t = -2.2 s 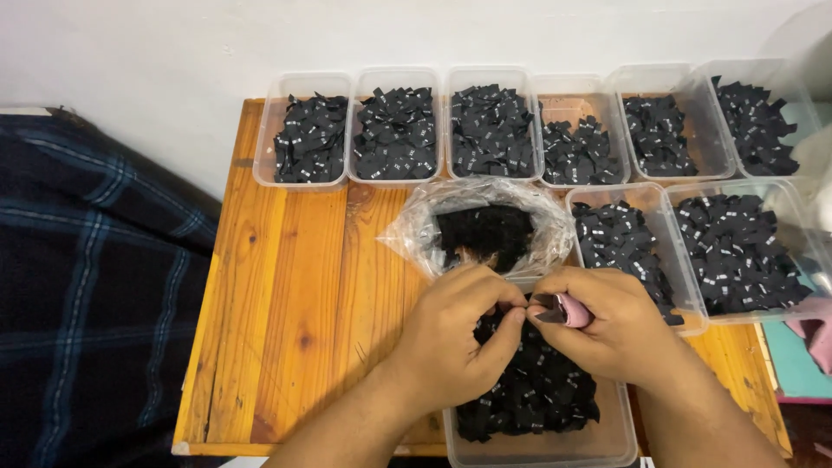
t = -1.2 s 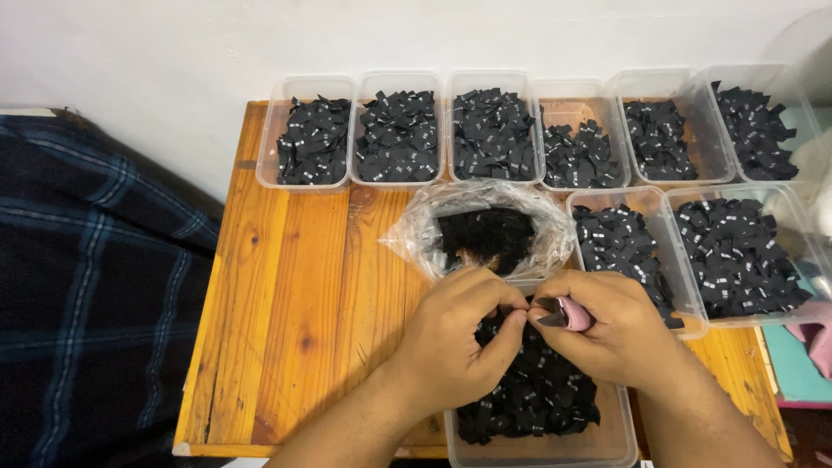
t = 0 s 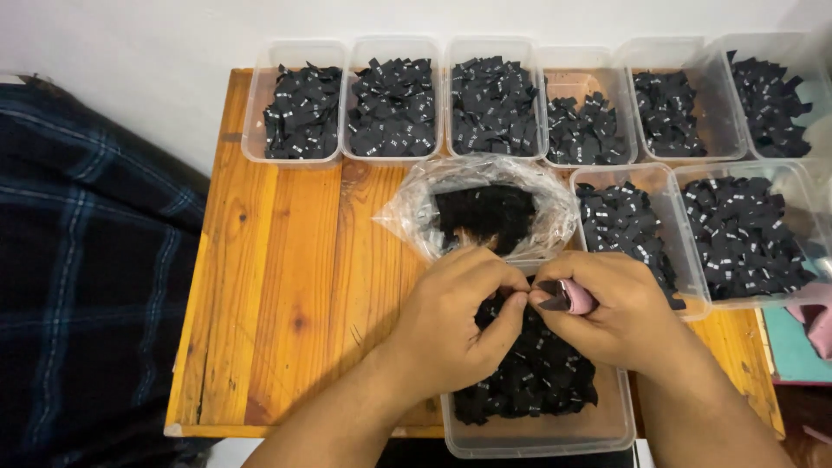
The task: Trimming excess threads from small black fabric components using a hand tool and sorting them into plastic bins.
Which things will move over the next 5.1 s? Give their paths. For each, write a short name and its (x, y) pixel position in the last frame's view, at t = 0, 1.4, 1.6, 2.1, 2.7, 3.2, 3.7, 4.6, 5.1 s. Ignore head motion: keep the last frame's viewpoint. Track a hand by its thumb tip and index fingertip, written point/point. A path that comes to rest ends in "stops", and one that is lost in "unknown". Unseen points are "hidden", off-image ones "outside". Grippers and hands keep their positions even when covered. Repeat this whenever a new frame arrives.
left hand: (520, 295)/(526, 298) (522, 293)/(527, 299) (521, 293)/(525, 300) (522, 294)/(526, 301) (520, 292)/(527, 298) (520, 292)/(527, 295) (523, 292)/(527, 299) (527, 288)/(532, 283) (524, 286)/(533, 277)

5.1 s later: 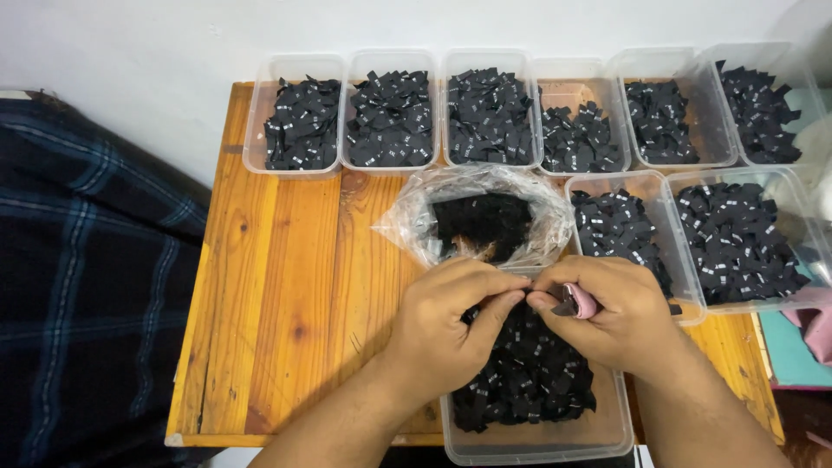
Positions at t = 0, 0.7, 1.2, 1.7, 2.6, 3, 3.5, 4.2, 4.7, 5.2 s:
left hand: (518, 293)/(528, 283) (521, 293)/(526, 288) (521, 295)/(524, 291) (522, 295)/(524, 297) stops

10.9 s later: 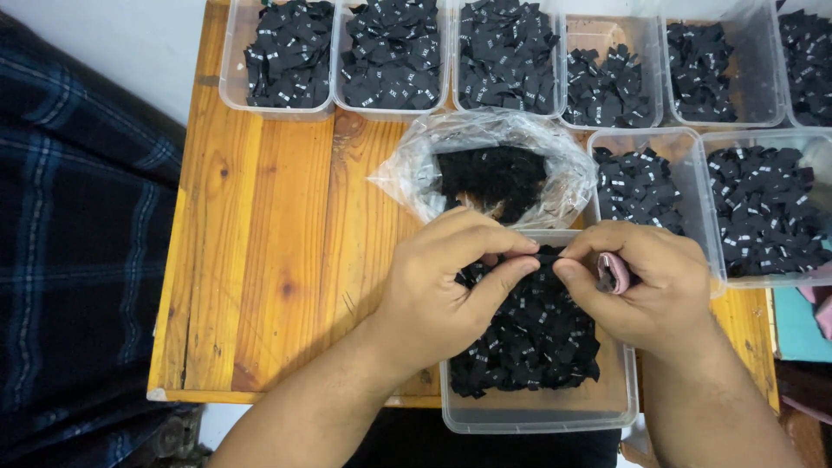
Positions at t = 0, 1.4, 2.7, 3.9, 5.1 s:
pink-handled thread snips: (612, 273) (578, 264) (571, 270) (611, 286) (578, 266)
small black fabric piece: (549, 256) (527, 263) (537, 265) (552, 269) (523, 246)
left hand: (537, 262)/(534, 253) (514, 258)/(515, 271) (525, 263)/(529, 269) (548, 275)/(554, 266) (513, 245)/(519, 249)
right hand: (558, 259)/(571, 258) (543, 277)/(551, 246) (549, 281)/(553, 268) (549, 277)/(558, 271) (546, 270)/(534, 239)

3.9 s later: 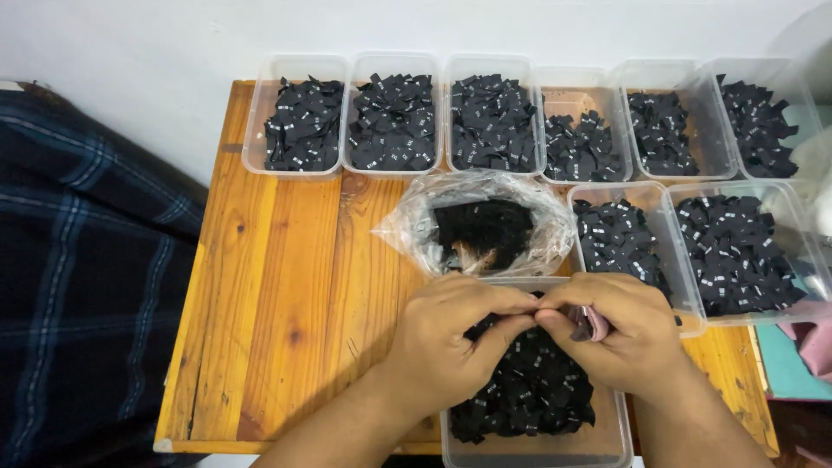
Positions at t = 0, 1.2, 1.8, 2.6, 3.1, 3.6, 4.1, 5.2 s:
pink-handled thread snips: (591, 324) (562, 306) (560, 308) (561, 307) (554, 299) (547, 294) (552, 290) (577, 295)
small black fabric piece: (537, 309) (509, 289) (513, 291) (514, 293) (504, 281) (495, 275) (500, 274) (505, 281)
left hand: (532, 314)/(537, 307) (500, 288)/(506, 292) (505, 292)/(508, 297) (507, 295)/(511, 300) (508, 286)/(506, 293) (494, 281)/(492, 298) (501, 280)/(503, 283) (505, 286)/(509, 291)
right hand: (536, 317)/(544, 311) (534, 311)/(522, 283) (533, 310)/(524, 283) (533, 309)/(525, 289) (530, 298)/(515, 281) (525, 292)/(514, 284) (527, 294)/(524, 266) (571, 301)/(549, 259)

